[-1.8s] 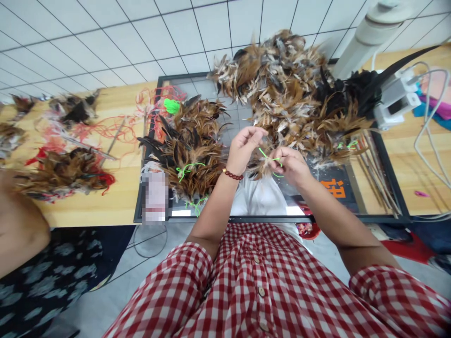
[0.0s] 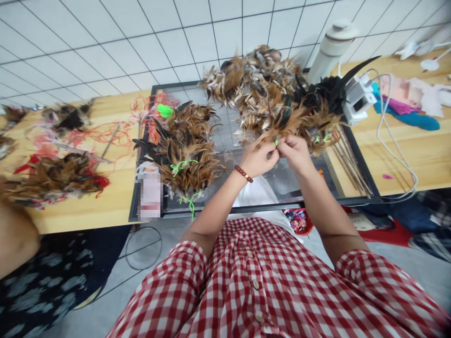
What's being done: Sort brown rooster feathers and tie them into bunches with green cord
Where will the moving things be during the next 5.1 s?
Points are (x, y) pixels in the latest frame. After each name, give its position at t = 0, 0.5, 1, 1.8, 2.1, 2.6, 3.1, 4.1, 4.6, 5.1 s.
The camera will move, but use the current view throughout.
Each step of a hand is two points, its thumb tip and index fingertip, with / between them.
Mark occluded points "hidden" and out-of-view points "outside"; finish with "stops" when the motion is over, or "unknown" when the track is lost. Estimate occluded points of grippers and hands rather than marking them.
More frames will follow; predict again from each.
brown feather bunch with green tie: (282, 128) (319, 132) (316, 130) hidden hidden hidden hidden hidden hidden hidden
small bunch of loose brown feathers: hidden hidden hidden hidden hidden hidden hidden (257, 140) (256, 138) (239, 130)
short green cord: hidden (272, 153) (260, 156) (280, 170) (290, 177) stops
left hand: (276, 151)/(272, 158) (257, 126)/(256, 133) (245, 130)/(240, 128) (226, 126)/(221, 120) (223, 125)/(220, 122) (225, 125)/(221, 122) (227, 124)/(224, 122) (256, 132)/(252, 136) (253, 130)/(253, 131) (237, 125)/(236, 127)
right hand: (273, 141)/(280, 151) (329, 137)/(336, 137) (271, 156)/(270, 156) (243, 143)/(247, 139) (267, 150)/(266, 151) (259, 151)/(255, 152) (262, 157)/(259, 156) (262, 134)/(258, 133) (255, 133)/(257, 141) (259, 148)/(258, 150)

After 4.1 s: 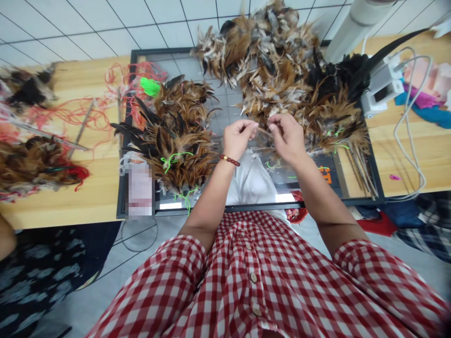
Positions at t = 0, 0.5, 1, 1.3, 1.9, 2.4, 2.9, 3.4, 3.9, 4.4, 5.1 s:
small bunch of loose brown feathers: (262, 131) (261, 129) (242, 117) (257, 126) (256, 135) (252, 132) (258, 135) (260, 136) (265, 138) (264, 138) (252, 129)
left hand: (261, 121)/(256, 126) (257, 118)/(257, 119) (239, 111)/(238, 113) (259, 120)/(256, 122) (260, 122)/(256, 128) (257, 115)/(251, 124) (263, 120)/(257, 126) (265, 123)/(259, 128) (272, 130)/(264, 134) (273, 127)/(265, 134) (253, 114)/(251, 122)
right hand: (269, 124)/(264, 122) (261, 123)/(262, 132) (263, 139)/(261, 141) (262, 131)/(264, 135) (264, 131)/(259, 130) (272, 149)/(269, 152) (271, 150)/(268, 151) (269, 148)/(267, 150) (270, 131)/(267, 133) (272, 128)/(269, 129) (272, 126)/(271, 131)

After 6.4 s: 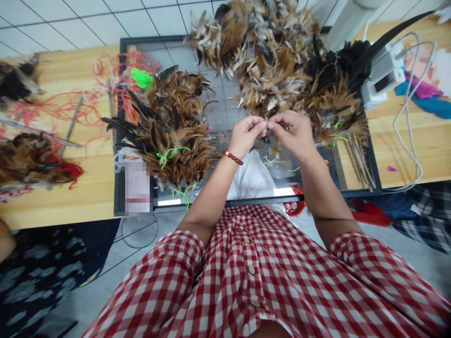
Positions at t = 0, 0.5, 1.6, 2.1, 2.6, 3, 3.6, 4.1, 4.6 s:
small bunch of loose brown feathers: (266, 130) (268, 135) (249, 120) (264, 126) (261, 128) (267, 129) (266, 132) (269, 133) (272, 131)
left hand: (272, 119)/(265, 124) (277, 126)/(267, 132) (251, 106)/(249, 114) (266, 118)/(263, 117) (266, 116)/(263, 123) (274, 120)/(268, 128) (271, 122)/(266, 126) stops
right hand: (266, 125)/(268, 126) (266, 129)/(267, 128) (255, 148)/(254, 151) (265, 119)/(270, 128) (259, 126)/(263, 130) (264, 127)/(266, 117) (275, 133)/(276, 134) (281, 141)/(284, 142) (277, 128)/(278, 135)

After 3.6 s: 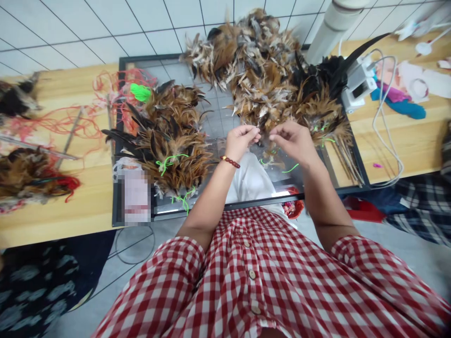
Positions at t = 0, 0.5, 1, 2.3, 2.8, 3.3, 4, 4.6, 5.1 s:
small bunch of loose brown feathers: (259, 137) (262, 138) (265, 136) (260, 139) (256, 135) (260, 143) (264, 142) (267, 145) (269, 146)
left hand: (263, 127)/(259, 131) (264, 127)/(261, 131) (263, 128)/(260, 131) (265, 130)/(260, 136) (260, 125)/(256, 132) (269, 132)/(263, 137) (272, 136)/(266, 138) (271, 141)/(267, 145) (279, 144)/(266, 150)
right hand: (267, 138)/(268, 138) (273, 144)/(276, 145) (269, 132)/(270, 139) (265, 142)/(267, 142) (274, 137)/(272, 139) (271, 145)/(265, 144) (263, 146)/(263, 150) (261, 146)/(273, 147) (267, 146)/(270, 141)

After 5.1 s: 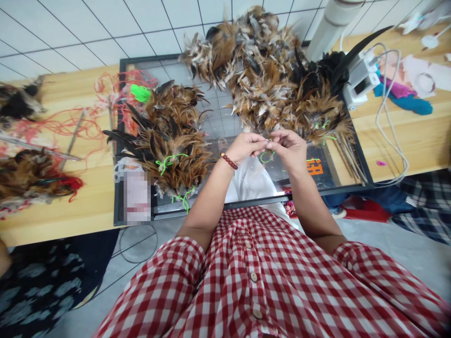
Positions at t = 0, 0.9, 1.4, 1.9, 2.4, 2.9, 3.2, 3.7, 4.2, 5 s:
small bunch of loose brown feathers: (268, 145) (252, 130) (245, 130) (247, 127) (256, 129) (257, 128) (235, 124) (186, 88) (209, 82) (187, 81)
left hand: (278, 142)/(265, 148) (255, 126)/(254, 129) (247, 120)/(246, 122) (250, 117)/(246, 122) (267, 126)/(257, 135) (263, 123)/(258, 132) (225, 104)/(235, 110) (195, 65)/(206, 74) (196, 62)/(210, 71) (168, 64)/(192, 69)
right hand: (266, 145)/(270, 139) (254, 168)/(255, 173) (247, 122)/(250, 128) (245, 126)/(249, 130) (257, 124)/(254, 127) (265, 116)/(258, 121) (248, 135)/(248, 125) (227, 158)/(224, 146) (231, 156)/(232, 140) (228, 166)/(222, 152)

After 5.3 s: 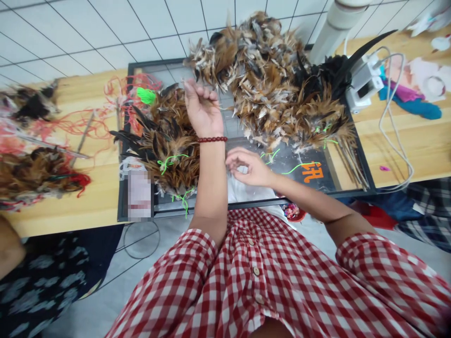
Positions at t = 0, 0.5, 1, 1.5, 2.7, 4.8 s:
small bunch of loose brown feathers: (192, 89) (236, 118) (241, 122) (250, 128) (252, 129) (233, 120)
looped green cord: (269, 157) (269, 157) (269, 154) (263, 148) stops
left hand: (177, 75)/(195, 79) (236, 107)/(239, 116) (241, 109)/(242, 117) (251, 120)/(253, 126) (253, 122)/(254, 127) (235, 113)/(234, 117)
right hand: (234, 169)/(227, 164) (248, 125)/(246, 123) (276, 143)/(272, 146) (267, 115)/(269, 121) (252, 132)/(255, 134) unknown

